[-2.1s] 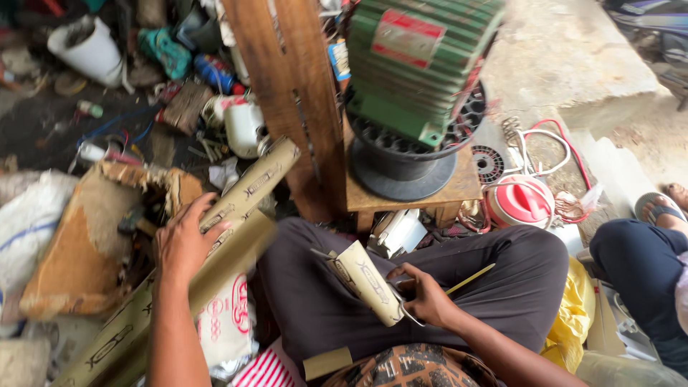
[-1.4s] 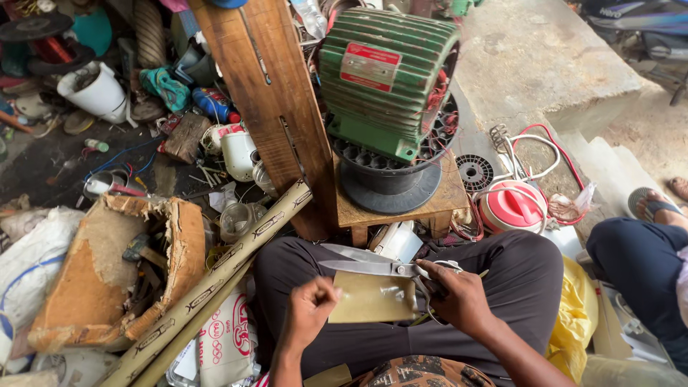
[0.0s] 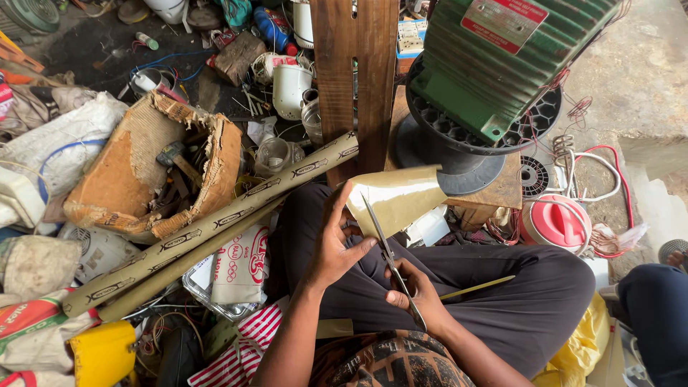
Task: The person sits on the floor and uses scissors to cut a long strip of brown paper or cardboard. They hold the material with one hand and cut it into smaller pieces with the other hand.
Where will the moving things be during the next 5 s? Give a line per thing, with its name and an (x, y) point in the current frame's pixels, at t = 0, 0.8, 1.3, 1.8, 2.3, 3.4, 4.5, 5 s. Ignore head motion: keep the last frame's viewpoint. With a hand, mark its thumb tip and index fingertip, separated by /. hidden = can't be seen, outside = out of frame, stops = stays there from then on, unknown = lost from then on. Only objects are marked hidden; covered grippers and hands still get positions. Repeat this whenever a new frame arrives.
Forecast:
large metal scissors: (389, 258) (397, 263) (426, 260) (398, 239) (412, 262) (414, 274) (396, 256) (394, 252)
short curled sheet of brown paper: (396, 199) (378, 194) (345, 209) (368, 297) (385, 314) (405, 177) (404, 197) (404, 197)
left hand: (376, 239)/(350, 184) (360, 228)/(322, 182) (309, 227)/(313, 230) (342, 274)/(332, 277) (354, 259)/(367, 254) (374, 184)/(358, 160) (382, 230)/(360, 182) (382, 231)/(363, 179)
right hand: (386, 297)/(388, 279) (392, 299)/(396, 281) (407, 280)/(420, 261) (386, 292)/(395, 257) (385, 308)/(396, 270) (404, 306)/(419, 278) (385, 283)/(392, 274) (385, 285)/(388, 273)

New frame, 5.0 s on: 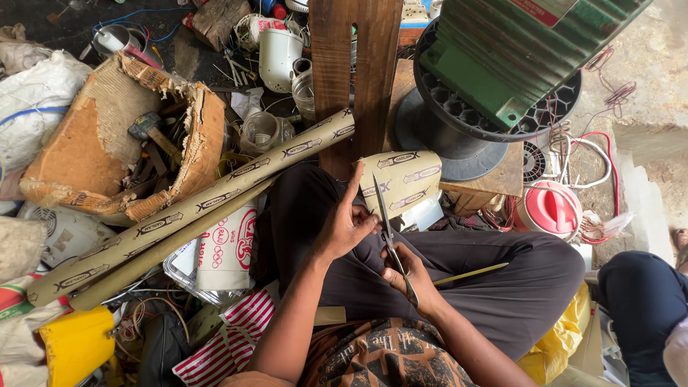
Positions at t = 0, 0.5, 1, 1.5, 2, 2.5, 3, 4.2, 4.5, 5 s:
large metal scissors: (389, 239) (389, 240) (392, 237) (393, 234) (397, 234) (399, 231) (399, 231) (406, 226) stops
short curled sheet of brown paper: (401, 182) (403, 183) (409, 181) (413, 181) (425, 189) (432, 180) (429, 183) (444, 196) (442, 194) (445, 202)
left hand: (378, 218)/(358, 163) (379, 219)/(360, 162) (382, 218)/(365, 157) (383, 219)/(369, 158) (392, 230)/(382, 167) (391, 223)/(361, 165) (385, 190)/(385, 188) (397, 201)/(397, 198) (399, 205)/(399, 202) (401, 213)/(401, 211)
right hand: (380, 274)/(382, 260) (383, 274)/(383, 261) (384, 272)/(385, 259) (386, 273)/(385, 261) (390, 268)/(389, 258) (392, 271)/(390, 256) (390, 263)/(390, 252) (399, 259)/(392, 249) stops

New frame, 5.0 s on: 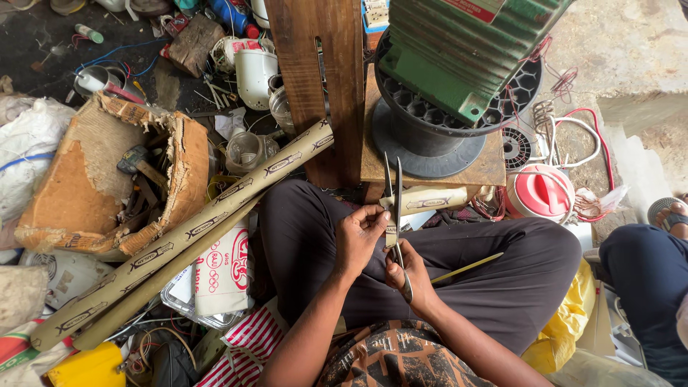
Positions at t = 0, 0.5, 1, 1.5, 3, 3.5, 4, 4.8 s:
large metal scissors: (397, 231) (398, 232) (418, 229) (408, 251) (394, 249) stops
short curled sheet of brown paper: (426, 200) (424, 203) (417, 218) stops
narrow strip of brown paper: (390, 231) (391, 238) (352, 203) (342, 193) (360, 201) stops
left hand: (388, 215)/(389, 213) (391, 222)/(392, 221) (350, 203)/(348, 197) (340, 201)/(325, 187) (376, 222)/(348, 170) (382, 227)/(351, 167) stops
right hand: (391, 264)/(385, 253) (394, 263)/(386, 253) (397, 272)/(412, 245) (417, 278)/(427, 253) (407, 294)/(393, 273) (417, 291)/(392, 269) (405, 292)/(394, 267) (400, 289)/(391, 267)

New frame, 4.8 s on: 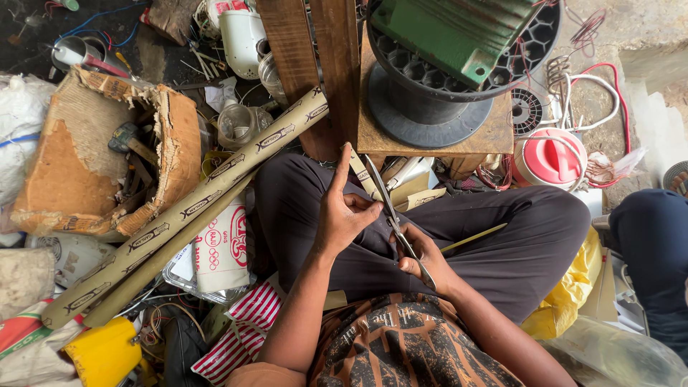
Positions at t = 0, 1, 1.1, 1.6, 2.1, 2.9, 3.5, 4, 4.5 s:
large metal scissors: (394, 224) (394, 223) (395, 225) (394, 225) (398, 229) (403, 231) (398, 231) (392, 239) (402, 229)
narrow strip of brown paper: (363, 175) (366, 175) (365, 174) (367, 176) (372, 184) (382, 190) (360, 180) (346, 192) (349, 194)
left hand: (380, 206)/(346, 145) (380, 208)/(350, 143) (380, 207)/(347, 142) (379, 209)/(349, 145) (383, 218)/(353, 147) (395, 227)/(366, 153) (372, 195)/(347, 153) (359, 195)/(330, 176) (362, 207)/(343, 181)
right hand: (401, 266)/(392, 243) (408, 264)/(393, 247) (407, 267)/(394, 247) (409, 269)/(392, 248) (413, 275)/(395, 254) (416, 278)/(397, 251) (415, 281)/(396, 255) (389, 290)/(393, 254) (393, 287)/(409, 233)

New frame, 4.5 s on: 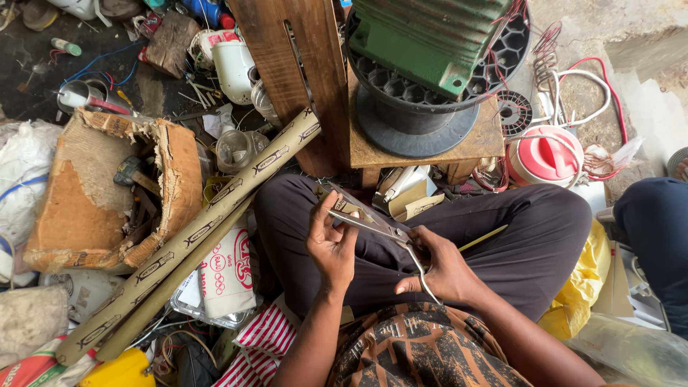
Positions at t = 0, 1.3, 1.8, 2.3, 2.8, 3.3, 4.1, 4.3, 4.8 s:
large metal scissors: (400, 236) (394, 230) (396, 225) (402, 224) (395, 217) (397, 219) (398, 227) stops
narrow strip of brown paper: (344, 206) (343, 209) (351, 200) (352, 193) (355, 184) (370, 185) (370, 190) (372, 190) (376, 194)
left hand: (358, 218)/(337, 194) (365, 227)/(339, 200) (374, 217)/(338, 183) (373, 210)/(336, 177) (373, 201)/(340, 169) (381, 202)/(355, 163) (384, 210)/(352, 162) (385, 212)/(353, 162) (388, 215)/(358, 165)
right hand: (395, 295)/(407, 240) (393, 296)/(405, 232) (393, 288)/(403, 226) (394, 280)/(405, 223) (393, 266)/(401, 228) (409, 261)/(400, 245) (407, 267)/(398, 251) stops

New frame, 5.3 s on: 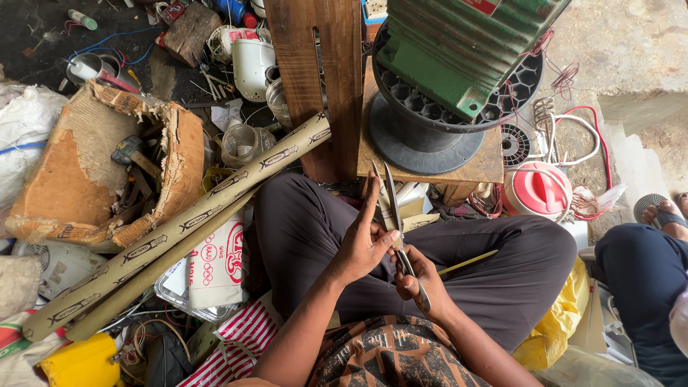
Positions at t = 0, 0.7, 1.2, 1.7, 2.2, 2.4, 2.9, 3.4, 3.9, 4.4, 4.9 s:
large metal scissors: (398, 236) (402, 237) (402, 237) (399, 236) (401, 236) (400, 236) (401, 235) (403, 231) (404, 232) (415, 233) (413, 232)
narrow strip of brown paper: (387, 210) (388, 226) (390, 234) (390, 236) (393, 239) (392, 239) (393, 240) (367, 227) stops
left hand: (394, 233)/(374, 177) (389, 217)/(361, 186) (378, 209)/(379, 208) (375, 210)/(378, 210) (382, 216)/(385, 217) (381, 217)/(386, 218) (385, 222)/(388, 219) (377, 219)/(376, 217) (384, 224)/(382, 226) (387, 231)/(387, 226) (391, 230)/(388, 223)
right hand: (411, 280)/(393, 262) (405, 282)/(395, 258) (386, 286)/(404, 250) (384, 289)/(403, 246) (384, 290)/(404, 244) (383, 289)/(403, 246) (385, 287)/(404, 245) (383, 283)/(418, 239) (379, 284)/(417, 236) (404, 285)/(436, 232) (403, 285)/(431, 236)

